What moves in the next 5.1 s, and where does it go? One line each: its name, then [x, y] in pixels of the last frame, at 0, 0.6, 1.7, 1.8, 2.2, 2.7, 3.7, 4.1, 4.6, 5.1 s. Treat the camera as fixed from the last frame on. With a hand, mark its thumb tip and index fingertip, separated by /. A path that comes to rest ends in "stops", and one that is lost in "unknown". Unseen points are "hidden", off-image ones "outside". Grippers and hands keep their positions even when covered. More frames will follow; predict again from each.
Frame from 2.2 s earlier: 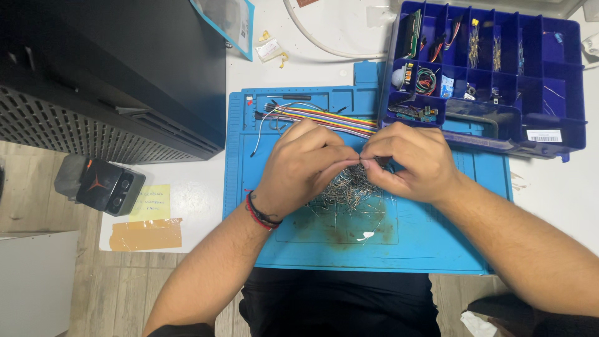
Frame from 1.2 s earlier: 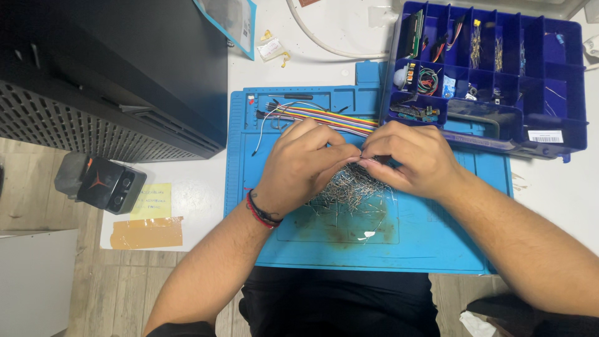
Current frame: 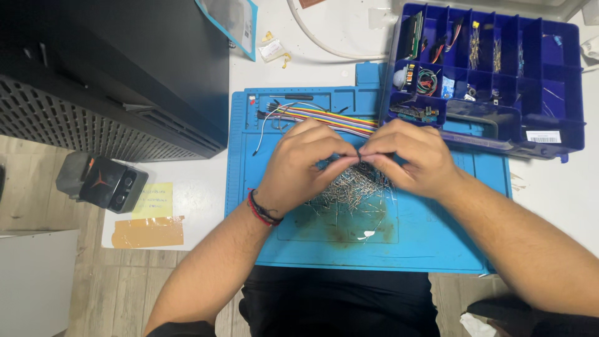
small resistor with wire leads: [359, 156] [357, 153] [369, 142] [402, 119] [516, 38] hidden hidden hidden hidden hidden
left hand: [356, 156]/[358, 154] [356, 161]/[352, 150] [344, 141]/[349, 143] [331, 126]/[337, 128] [330, 125]/[335, 129] [289, 144]/[278, 148] [330, 157]/[330, 156] [365, 141]/[358, 136] [361, 148]/[365, 145] [366, 155]/[366, 146]
right hand: [364, 152]/[360, 155] [355, 170]/[361, 144] [381, 139]/[384, 144] [410, 110]/[413, 121] [520, 49]/[525, 56] [477, 55]/[490, 45] [376, 146]/[373, 138] [376, 138]/[372, 130] [370, 140]/[369, 142] [371, 144]/[371, 146]

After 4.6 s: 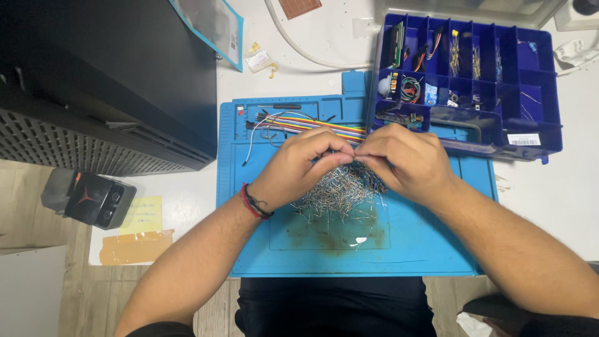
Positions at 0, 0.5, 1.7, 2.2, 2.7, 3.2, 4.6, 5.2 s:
small resistor with wire leads: [355, 155] [358, 157] [356, 162] [356, 166] [357, 167] [359, 166] [489, 48] hidden
left hand: [349, 156]/[353, 153] [354, 164]/[354, 156] [350, 161]/[355, 158] [350, 165]/[357, 163] [349, 165]/[355, 163] [353, 165]/[358, 161] [338, 144]/[340, 145] [289, 152]/[287, 156]
right hand: [357, 149]/[356, 151] [358, 153]/[359, 154] [358, 158]/[362, 159] [356, 166]/[365, 169] [356, 165]/[364, 170] [356, 166]/[366, 168] [497, 54]/[500, 54] [472, 55]/[478, 73]

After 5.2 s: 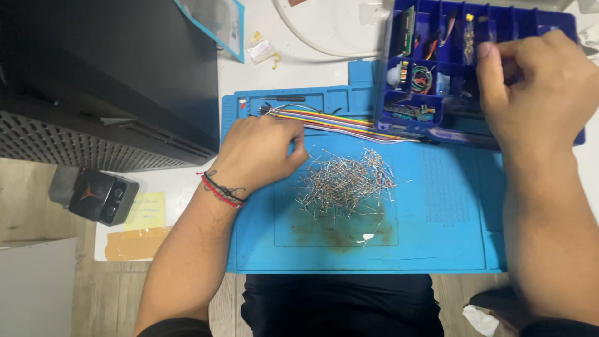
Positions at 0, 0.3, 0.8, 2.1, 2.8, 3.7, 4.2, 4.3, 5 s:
small resistor with wire leads: hidden hidden hidden [362, 164] [362, 160] [363, 163] [357, 152] [357, 152] [359, 145]
left hand: [293, 145]/[291, 150] [316, 152]/[304, 155] [315, 153]/[307, 161] [358, 164]/[361, 162] [355, 162]/[362, 159] [355, 165]/[360, 165] [351, 155]/[354, 145] [352, 155]/[353, 146] [353, 148]/[359, 141]
right hand: [489, 40]/[495, 60] [393, 128]/[416, 138] [364, 165]/[385, 161] [370, 154]/[369, 160] [371, 152]/[364, 155] [380, 147]/[374, 158] [366, 168]/[366, 133] [363, 169]/[365, 126] [355, 166]/[357, 121]

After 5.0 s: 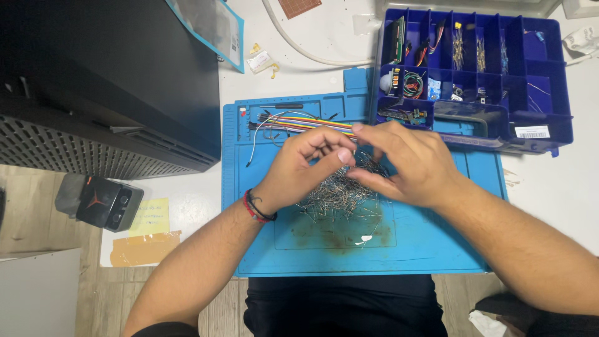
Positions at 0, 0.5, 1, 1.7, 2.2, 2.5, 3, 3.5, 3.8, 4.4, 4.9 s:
left hand: [349, 153]/[355, 146] [338, 138]/[338, 135] [302, 111]/[305, 110] [256, 187]/[266, 193] [304, 171]/[300, 168] [347, 170]/[340, 171] [351, 170]/[349, 165] [356, 162]/[360, 156] [353, 159]/[359, 155] [354, 164]/[358, 162] [355, 163]/[356, 160]
right hand: [352, 170]/[352, 127] [469, 62]/[501, 3] [469, 57]/outside [383, 129]/[382, 123] [372, 144]/[369, 136] [357, 166]/[355, 161] [357, 167]/[359, 166] [356, 169]/[360, 165] [358, 170]/[363, 164] [364, 167]/[369, 170] [360, 162]/[365, 164]

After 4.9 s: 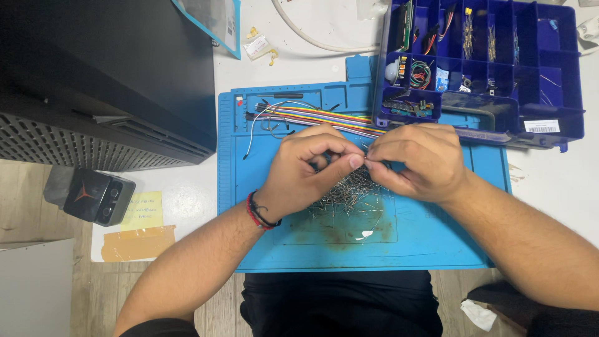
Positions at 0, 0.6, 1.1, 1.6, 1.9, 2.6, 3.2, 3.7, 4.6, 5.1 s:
small resistor with wire leads: [365, 158] [364, 158] [365, 159] [364, 157] [361, 159] [360, 154] [364, 157] [361, 148] [360, 155] [359, 146]
left hand: [359, 157]/[360, 155] [357, 154]/[361, 154] [357, 153]/[359, 156] [352, 151]/[356, 154] [352, 154]/[357, 154] [349, 148]/[351, 148] stops
right hand: [364, 157]/[370, 159] [361, 154]/[369, 159] [362, 154]/[372, 158] [361, 154]/[372, 156] [360, 159]/[370, 162] [361, 155]/[366, 157] [358, 165]/[367, 156] [364, 146]/[363, 141] [360, 153]/[365, 153] [367, 140]/[367, 140]

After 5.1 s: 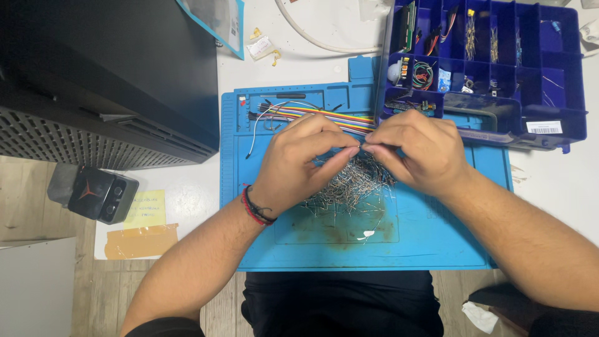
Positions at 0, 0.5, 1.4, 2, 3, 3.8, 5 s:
left hand: [353, 148]/[360, 144] [352, 150]/[359, 145] [353, 148]/[358, 145] [354, 149]/[361, 145] [351, 140]/[353, 125] [328, 173]/[345, 151] [357, 156]/[366, 140]
right hand: [369, 139]/[368, 140] [367, 138]/[368, 139] [376, 134]/[374, 137] [371, 137]/[371, 138] [531, 25]/[531, 17] [500, 69]/[478, 50] [367, 149]/[368, 151]

